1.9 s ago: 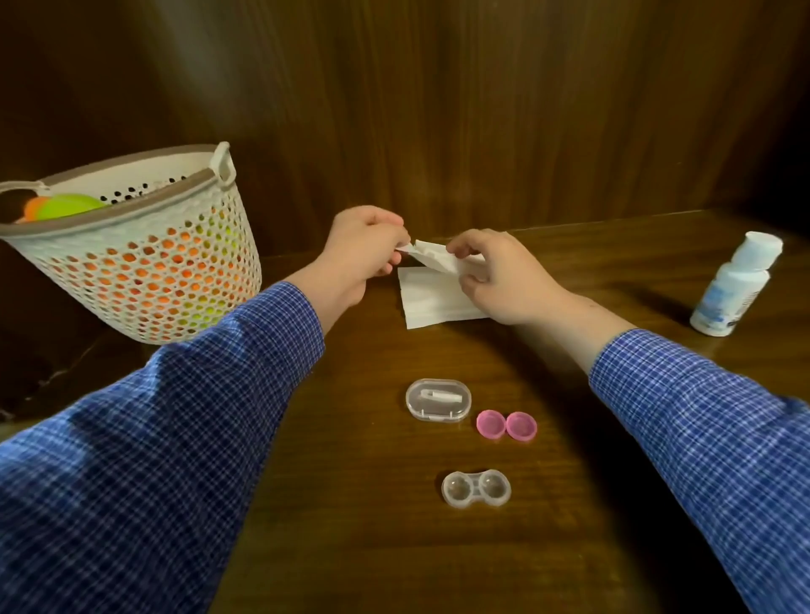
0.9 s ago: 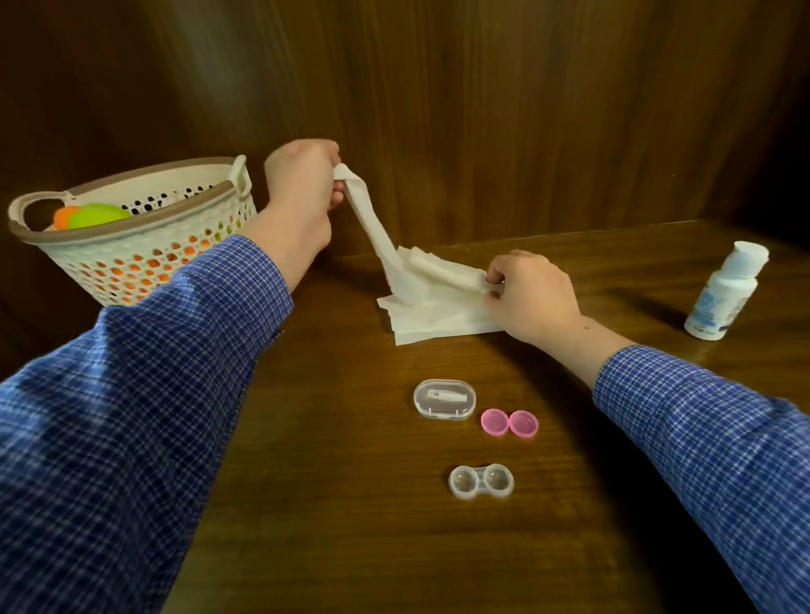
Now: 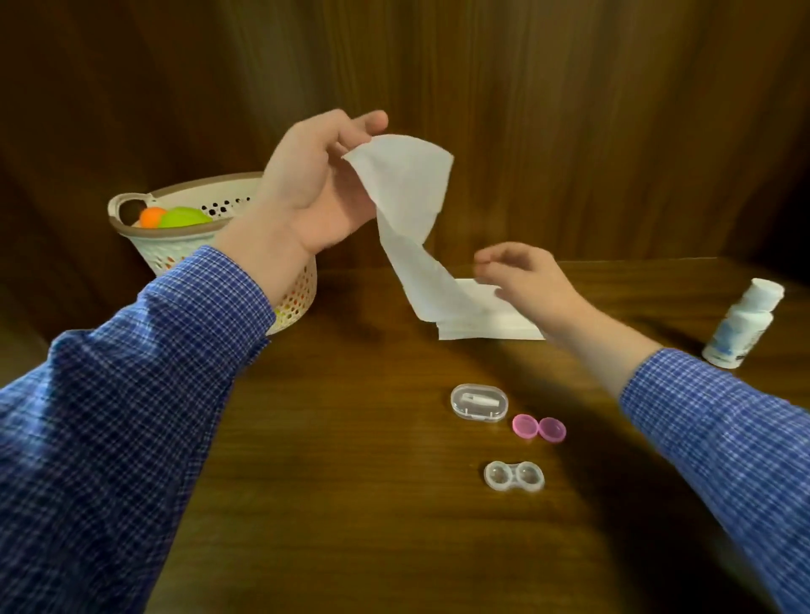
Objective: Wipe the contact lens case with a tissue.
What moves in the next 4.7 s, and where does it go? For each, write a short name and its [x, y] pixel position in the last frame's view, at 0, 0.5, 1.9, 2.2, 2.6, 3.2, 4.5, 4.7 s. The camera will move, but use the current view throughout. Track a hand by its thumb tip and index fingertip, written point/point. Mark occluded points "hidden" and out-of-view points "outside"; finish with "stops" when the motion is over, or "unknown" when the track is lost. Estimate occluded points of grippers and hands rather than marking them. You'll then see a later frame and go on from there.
white tissue sheet: [408, 222] [433, 303] [507, 429] [512, 391] [521, 403] [527, 402] [521, 429] [525, 425]
left hand: [372, 149]/[379, 132] [387, 150]/[407, 143] [468, 383]/[484, 362] [474, 368]/[455, 329] [478, 394]/[490, 361] [483, 396]/[508, 367] [462, 403]/[478, 418] [493, 404]/[486, 431]
right hand: [472, 270]/[470, 258] [502, 266]/[477, 260] [566, 389]/[544, 370] [541, 399]/[539, 391] [543, 393]/[519, 394] [553, 388]/[537, 382] [569, 398]/[571, 440] [538, 407]/[556, 436]

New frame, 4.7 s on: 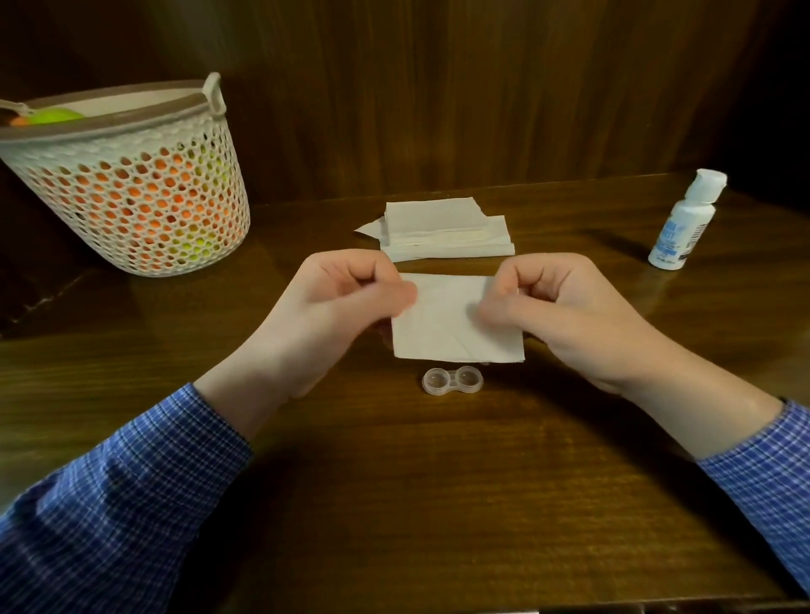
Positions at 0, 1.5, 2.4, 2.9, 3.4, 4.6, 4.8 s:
white tissue sheet: [456, 318] [482, 311] [470, 307] [456, 304] [458, 319] [458, 310] [456, 309]
left hand: [421, 298]/[410, 323] [431, 299]/[457, 300] [442, 328]/[438, 290] [431, 291]/[437, 308] [431, 300]/[452, 313] [443, 326]/[444, 303] [455, 339]/[447, 307]
right hand: [471, 299]/[491, 329] [498, 299]/[479, 297] [469, 300]/[477, 276] [471, 311]/[466, 318] [478, 302]/[459, 308] [465, 306]/[471, 289] [459, 314]/[468, 265]

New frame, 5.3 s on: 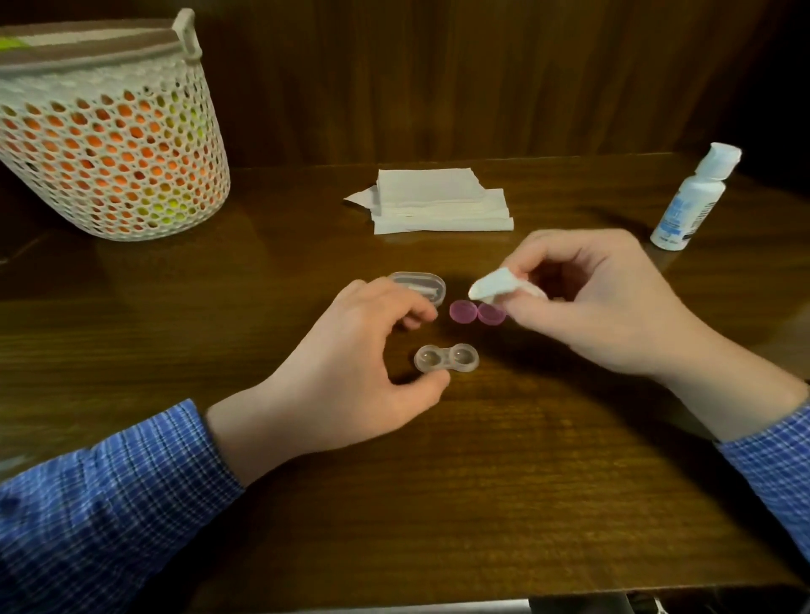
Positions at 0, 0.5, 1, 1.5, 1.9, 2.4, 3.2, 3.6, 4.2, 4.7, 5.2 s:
white tissue sheet: [504, 286] [489, 355] [475, 357] [481, 310] [483, 298] [461, 341] [483, 317] [495, 317] [478, 303] [481, 301] [470, 306]
clear double-well contact lens case: [447, 358] [445, 359] [441, 350] [436, 288] [433, 290] [436, 313] [456, 306] [463, 320] [446, 313] [441, 299] [432, 294]
left hand: [450, 372]/[447, 309] [446, 367]/[452, 352] [431, 357]/[444, 331] [438, 320]/[454, 303] [448, 309]/[462, 319] [434, 323]/[464, 343] [440, 310]/[462, 273] [439, 309]/[461, 263] [449, 332]/[453, 282] [440, 314]/[450, 273] [427, 279]/[457, 296]
right hand: [498, 300]/[486, 284] [474, 363]/[462, 361] [458, 369]/[444, 367] [454, 319]/[434, 318] [473, 301]/[448, 295] [463, 332]/[439, 327] [465, 304]/[428, 299] [463, 292]/[441, 317] [447, 306]/[438, 335] [470, 283]/[435, 290] [460, 313]/[434, 296]

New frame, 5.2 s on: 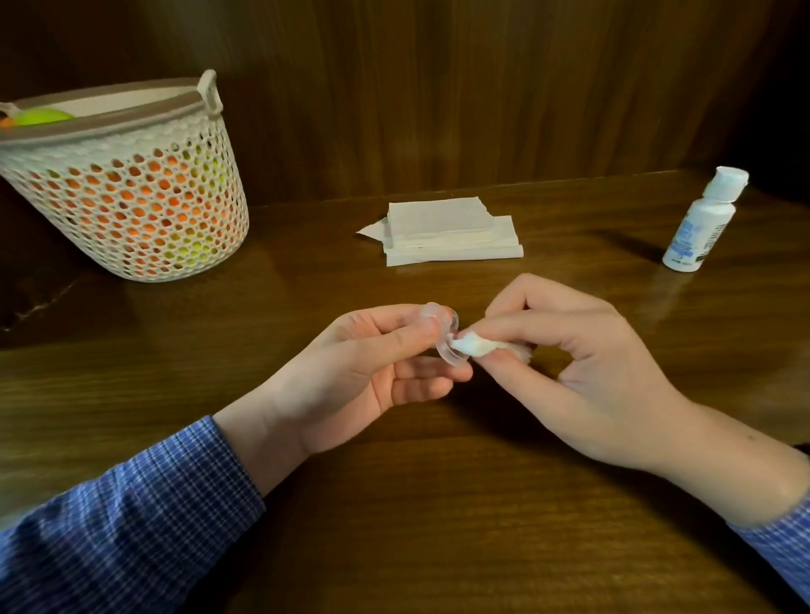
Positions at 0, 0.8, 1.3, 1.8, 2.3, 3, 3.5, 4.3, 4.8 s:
white tissue sheet: [483, 344] [491, 351] [491, 366] [501, 342] [505, 340] [506, 359] [487, 332] [472, 367] [508, 342]
clear double-well contact lens case: [445, 334] [450, 332] [458, 345] [472, 353] [466, 359] [467, 350] [452, 352] [453, 377] [449, 367]
left hand: [440, 319]/[470, 332] [454, 350]/[451, 315] [456, 352]/[455, 315] [468, 361]/[475, 318] [454, 344]/[477, 336] [469, 361]/[477, 321] [460, 331]/[490, 350] [455, 355]/[477, 381] [459, 347]/[482, 368]
right hand: [474, 351]/[448, 335] [456, 364]/[444, 376] [470, 351]/[439, 364] [474, 325]/[464, 360] [473, 340]/[463, 352] [483, 346]/[440, 347] [491, 330]/[469, 313] [471, 368]/[444, 372] [494, 336]/[468, 343]

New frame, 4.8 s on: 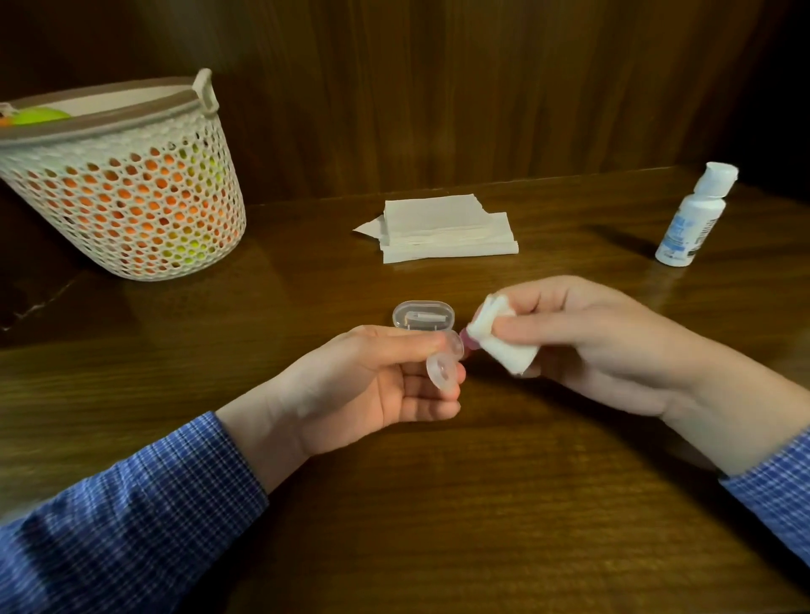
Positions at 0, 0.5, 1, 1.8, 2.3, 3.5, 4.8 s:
white tissue sheet: [502, 335] [488, 333] [470, 354] [499, 325] [480, 355] [493, 320] [484, 327]
clear double-well contact lens case: [445, 361] [441, 349] [441, 366] [443, 356] [439, 358] [438, 357] [440, 327]
left hand: [455, 341]/[478, 362] [449, 328]/[478, 345] [452, 342]/[475, 366] [455, 336]/[476, 351] [449, 334]/[479, 357] [444, 342]/[478, 361] [440, 321]/[462, 322]
right hand: [489, 329]/[464, 336] [473, 337]/[457, 329] [458, 359]/[433, 358] [483, 336]/[476, 326] [458, 354]/[451, 336] [481, 332]/[461, 325] [468, 340]/[445, 334]

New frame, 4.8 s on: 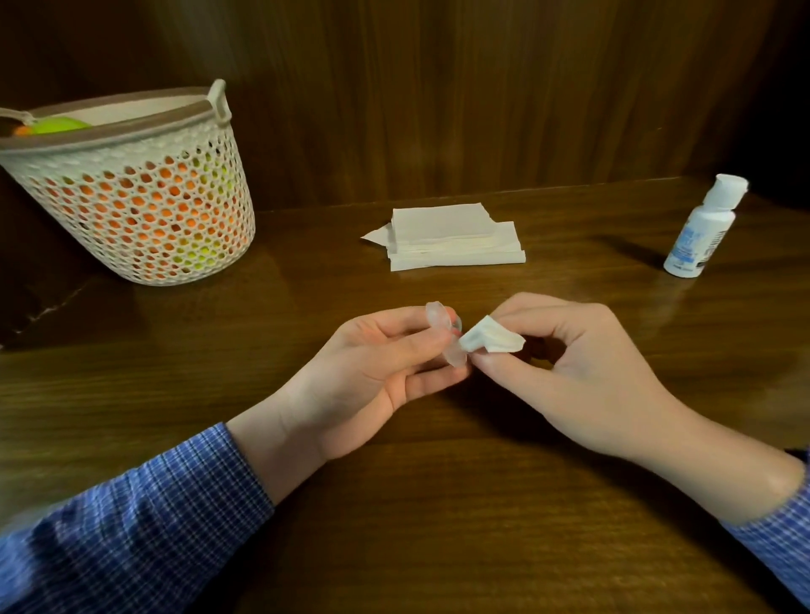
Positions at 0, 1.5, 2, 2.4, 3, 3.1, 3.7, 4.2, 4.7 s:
white tissue sheet: [491, 337] [477, 410] [487, 384] [515, 312] [530, 292] [536, 286] [563, 266] [542, 275] [533, 285]
clear double-well contact lens case: [447, 335] [450, 366] [453, 375] [443, 378] [416, 384] [413, 382] hidden hidden [439, 382]
pink lens case cap: hidden hidden hidden [506, 348] [506, 348] [506, 348] [506, 348] [503, 328] [489, 308]
left hand: [447, 330]/[469, 331] [452, 365]/[490, 371] [452, 374]/[473, 359] [452, 387]/[455, 333] [441, 384]/[453, 317] [436, 381]/[447, 315] [516, 349]/[521, 291] [516, 329]/[504, 263] [504, 319]/[458, 258]
right hand: [475, 350]/[452, 343] [459, 401]/[441, 376] [470, 413]/[456, 405] [509, 335]/[499, 329] [524, 310]/[514, 301] [529, 304]/[522, 295] [551, 280]/[549, 281] [525, 292]/[515, 287] [508, 306]/[495, 303]

